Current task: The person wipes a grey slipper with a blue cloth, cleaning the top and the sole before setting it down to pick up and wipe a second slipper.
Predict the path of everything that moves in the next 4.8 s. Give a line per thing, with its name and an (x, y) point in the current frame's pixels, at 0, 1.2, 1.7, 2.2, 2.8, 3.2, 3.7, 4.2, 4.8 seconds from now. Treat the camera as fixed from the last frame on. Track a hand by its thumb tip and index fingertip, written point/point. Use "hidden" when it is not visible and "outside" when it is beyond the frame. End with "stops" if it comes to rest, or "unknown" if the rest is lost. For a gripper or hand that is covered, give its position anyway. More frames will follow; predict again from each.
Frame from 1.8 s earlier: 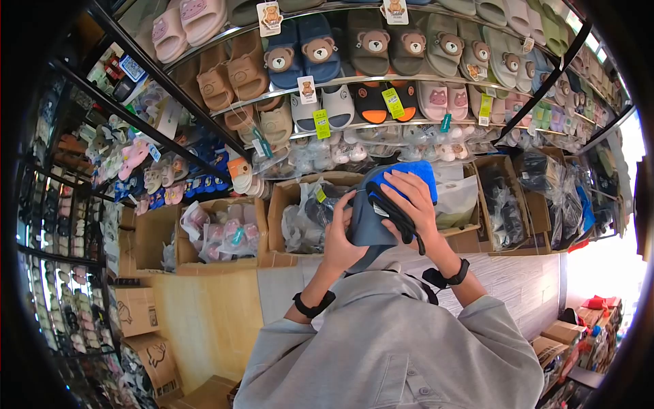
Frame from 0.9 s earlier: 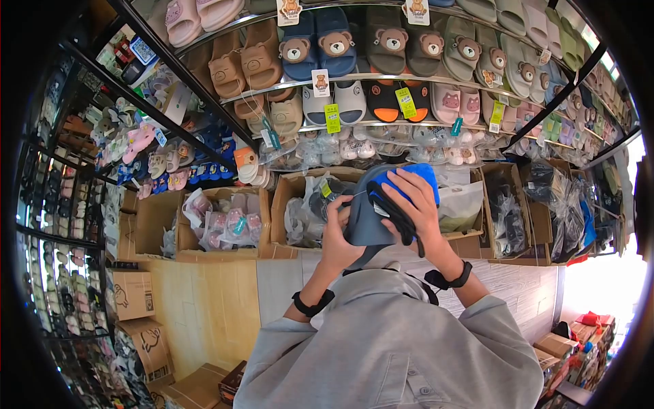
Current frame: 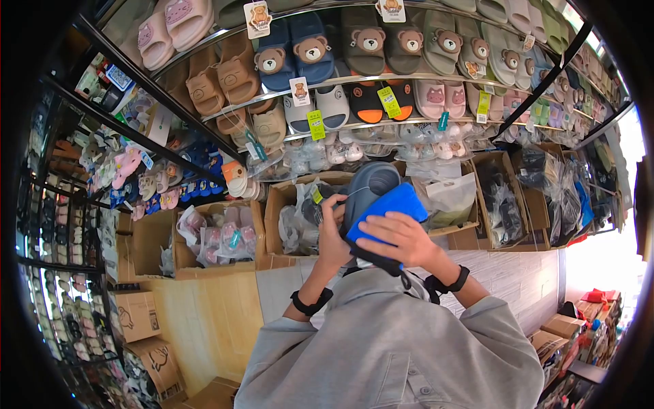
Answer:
pair of grey slippers: (362, 196) (341, 212) (344, 215) (344, 222) (334, 233) stops
blue and black cleaning cloth: (388, 221) (407, 249) (433, 313) (409, 283) (356, 215) stops
left hand: (365, 227)/(341, 196) (334, 214)/(332, 211) (348, 224)/(344, 221) (349, 236)/(344, 234) (318, 259)/(318, 266) (327, 257)/(326, 270) (366, 274)/(381, 267) (367, 282)/(382, 277) (369, 286)/(381, 278)
right hand: (382, 253)/(360, 236) (396, 246)/(401, 239) (419, 304)/(427, 305) (393, 275)/(399, 272) (362, 254)/(360, 241) (400, 282)/(396, 284) (395, 301)/(389, 297) (383, 303)/(379, 291) (385, 297)/(383, 283)

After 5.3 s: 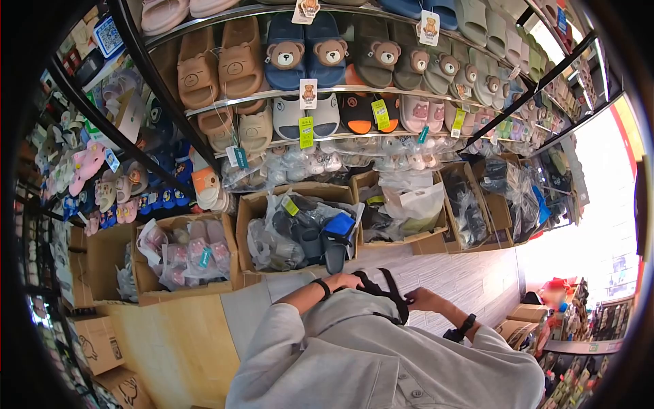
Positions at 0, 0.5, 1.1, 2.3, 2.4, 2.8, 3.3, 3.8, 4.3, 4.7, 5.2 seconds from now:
blue and black cleaning cloth: (339, 226) (339, 226) (339, 226) (339, 224) (339, 224) (339, 226) (338, 219) (341, 231) (414, 310) (422, 344) (427, 326)
left hand: (357, 297)/(364, 288) (358, 297)/(364, 287) (357, 288)/(364, 282) (302, 343)/(301, 346) (298, 340)/(298, 344) (283, 301)/(279, 304) (338, 237)/(330, 216) (341, 252)/(330, 238) (330, 255)/(328, 258) (334, 252)/(329, 262) (324, 253)/(323, 262)
right hand: (405, 308)/(404, 298) (407, 317)/(400, 308) (393, 305)/(388, 301) (344, 245)/(339, 226) (343, 244)/(338, 228) (346, 222)/(348, 221) (360, 208)/(350, 209) (357, 210)/(338, 218) (407, 301)/(412, 303) (415, 336)/(421, 338) (421, 316)/(431, 320)

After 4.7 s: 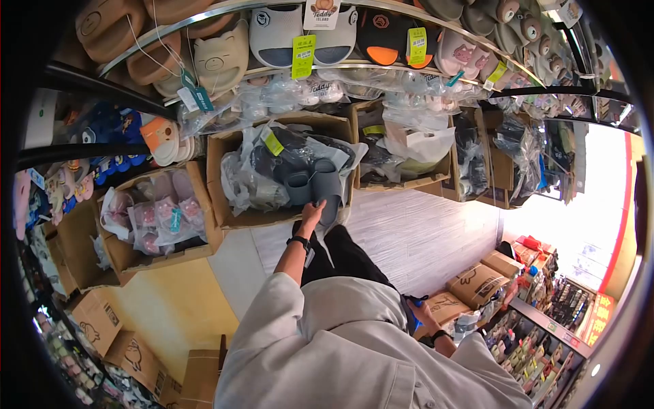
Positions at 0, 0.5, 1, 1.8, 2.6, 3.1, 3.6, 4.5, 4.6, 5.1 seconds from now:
pair of grey slippers: (318, 191) (315, 198) (318, 219) (381, 318) outside outside outside outside outside outside
blue and black cleaning cloth: (414, 310) (421, 291) (426, 233) (396, 216) (311, 391) outside outside outside outside outside
left hand: (326, 199)/(319, 208) (314, 200)/(313, 210) (305, 213)/(309, 220) (328, 274)/(316, 254) (280, 359)/(260, 348) (274, 404)/(258, 405) outside outside outside outside
right hand: (407, 300)/(412, 300) (416, 281)/(423, 282) (420, 228)/(427, 225) (403, 227)/(399, 211) (334, 399)/outside outside outside outside outside outside

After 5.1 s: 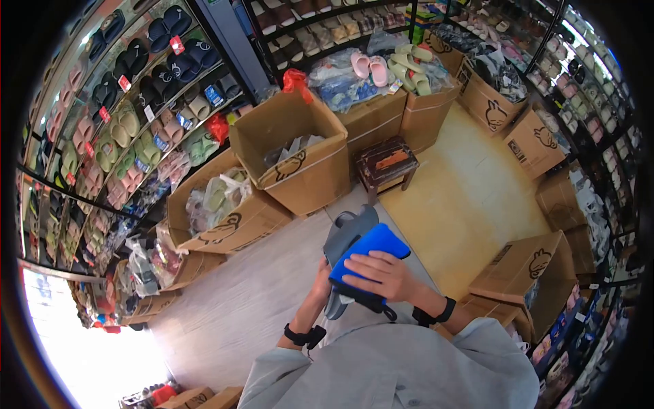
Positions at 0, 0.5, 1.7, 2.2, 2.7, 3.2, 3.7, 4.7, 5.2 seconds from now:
pair of grey slippers: (343, 243) (323, 208) (416, 156) (461, 152) (478, 159) (507, 151) (512, 173) (552, 247) (538, 287)
blue and black cleaning cloth: (369, 262) (320, 223) (469, 122) (472, 149) (529, 149) (514, 129) (556, 173) (571, 248) (554, 325)
left hand: (341, 258)/(350, 252) (320, 223)/(329, 220) (412, 148)/(415, 146) (449, 152)/(451, 155) (480, 146)/(483, 148) (501, 146)/(503, 151) (516, 169)/(517, 175) (548, 235)/(547, 241) (544, 294)/(542, 305)
right hand: (360, 289)/(345, 274) (312, 248)/(294, 234) (451, 131)/(461, 109) (459, 157)/(455, 137) (513, 144)/(527, 136) (502, 127)/(503, 112) (543, 168)/(557, 163) (562, 238)/(574, 229) (558, 300)/(565, 317)

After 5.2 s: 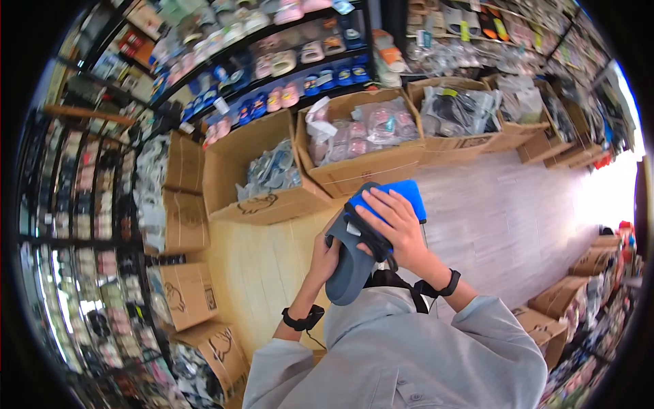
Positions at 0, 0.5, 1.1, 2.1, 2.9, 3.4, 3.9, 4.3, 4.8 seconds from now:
pair of grey slippers: (350, 251) (406, 173) (434, 162) (493, 147) (538, 158) (549, 166) (552, 147) (555, 129) (562, 131)
blue and black cleaning cloth: (388, 212) (392, 205) (487, 151) (526, 155) (566, 168) (581, 177) (588, 161) (585, 135) (581, 126)
left hand: (340, 233)/(344, 214) (392, 185)/(400, 170) (437, 147)/(448, 142) (489, 144)/(496, 143) (531, 158)/(533, 155) (553, 160)/(553, 163) (557, 145)/(563, 149) (558, 127)/(564, 130) (556, 128)/(560, 126)
right hand: (360, 243)/(359, 206) (373, 233)/(356, 210) (467, 149)/(490, 134) (504, 156)/(512, 136) (548, 161)/(561, 149) (569, 172)/(579, 159) (574, 146)/(587, 146) (568, 124)/(580, 119) (567, 119)/(574, 108)

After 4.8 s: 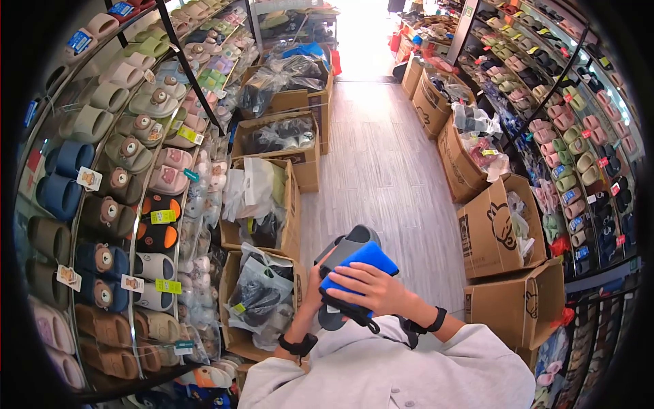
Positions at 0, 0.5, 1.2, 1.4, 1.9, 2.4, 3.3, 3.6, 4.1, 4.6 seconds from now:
pair of grey slippers: (336, 260) (357, 239) (377, 198) (371, 183) (362, 130) (346, 134) (339, 102) (357, 96) (365, 87) (368, 81)
blue and black cleaning cloth: (358, 276) (398, 200) (415, 153) (408, 144) (369, 131) (374, 96) (360, 78) (378, 68) (371, 68) (388, 51)
left hand: (331, 276)/(327, 255) (351, 227)/(356, 206) (367, 187)/(368, 172) (365, 172)/(368, 159) (352, 133)/(354, 129) (342, 124)/(345, 119) (342, 105)/(345, 96) (350, 92)/(352, 85) (350, 81)/(361, 92) (363, 74)/(364, 71)
right hand: (344, 313)/(329, 290) (378, 228)/(376, 195) (398, 166)/(400, 141) (389, 156)/(393, 132) (362, 150)/(349, 133) (358, 105)/(363, 88) (351, 90)/(346, 75) (370, 70)/(372, 63) (367, 74)/(358, 64) (377, 57)/(379, 45)

